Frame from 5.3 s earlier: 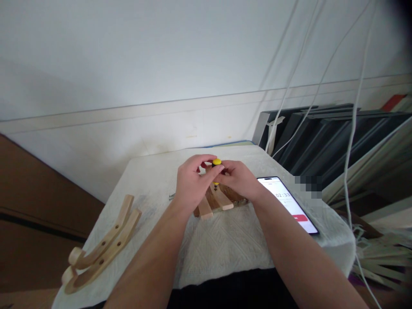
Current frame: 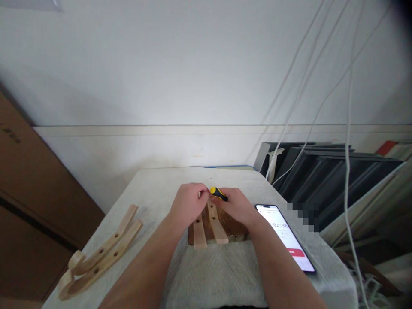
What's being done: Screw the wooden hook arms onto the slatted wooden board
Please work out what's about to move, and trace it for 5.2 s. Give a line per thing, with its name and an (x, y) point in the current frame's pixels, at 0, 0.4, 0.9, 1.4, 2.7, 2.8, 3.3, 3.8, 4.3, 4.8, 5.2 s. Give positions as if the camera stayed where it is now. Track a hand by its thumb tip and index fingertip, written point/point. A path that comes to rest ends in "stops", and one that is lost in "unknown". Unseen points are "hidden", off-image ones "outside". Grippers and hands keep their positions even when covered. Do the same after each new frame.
yellow and black screwdriver: (219, 194) (217, 195) (217, 196) (216, 196) (216, 197) (216, 197) (216, 196) (215, 195) (224, 184) (218, 184) (215, 186)
left hand: (204, 192)/(208, 196) (204, 204)/(216, 209) (206, 209)/(211, 217) (203, 206)/(206, 216) (205, 205)/(206, 215) (205, 206)/(206, 216) (204, 207)/(206, 217) (203, 209)/(205, 218) (203, 205)/(208, 214) (199, 187)/(205, 189) (205, 187)/(207, 184)
right hand: (213, 197)/(215, 204) (215, 200)/(215, 205) (214, 202)/(215, 207) (213, 202)/(215, 207) (213, 204)/(214, 208) (213, 204)/(213, 207) (212, 203)/(214, 207) (212, 204)/(210, 206) (218, 188)/(216, 190) (213, 189)/(208, 185) (210, 192)/(207, 192)

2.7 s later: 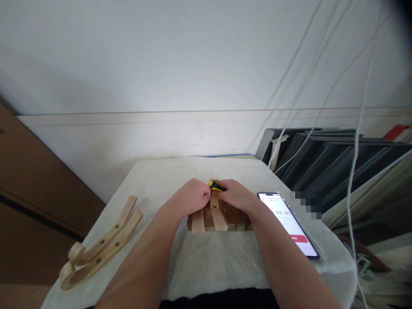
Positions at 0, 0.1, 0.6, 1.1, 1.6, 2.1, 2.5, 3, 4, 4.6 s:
yellow and black screwdriver: (218, 186) (217, 186) (217, 185) (216, 184) (226, 172) (220, 173) (217, 175) (218, 174) (214, 172) (213, 171)
left hand: (206, 195)/(207, 204) (206, 195)/(207, 205) (205, 196)/(207, 206) (204, 198)/(206, 208) (204, 195)/(209, 204) (199, 176)/(206, 178) (206, 176)/(208, 173) (216, 178)/(214, 170) (215, 175)/(217, 170) (212, 175)/(214, 162)
right hand: (214, 193)/(215, 197) (214, 194)/(214, 196) (213, 192)/(215, 196) (213, 193)/(211, 195) (219, 177)/(217, 179) (214, 178)/(209, 174) (211, 182)/(208, 181) (212, 183)/(209, 181) (215, 182)/(212, 176) (215, 183)/(213, 175)

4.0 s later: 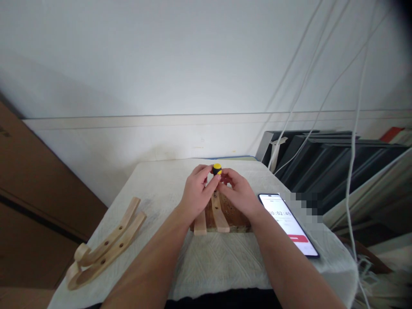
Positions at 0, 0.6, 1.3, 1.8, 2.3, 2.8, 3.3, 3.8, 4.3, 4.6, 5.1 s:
left hand: (218, 176)/(219, 171) (215, 176)/(217, 164) (217, 177)/(209, 156) (215, 176)/(212, 163) (216, 177)/(218, 172) (221, 179)/(219, 177) (219, 180)/(217, 173) (220, 179)/(222, 173) (215, 176)/(216, 173) (216, 177)/(212, 178) (220, 178)/(218, 163)

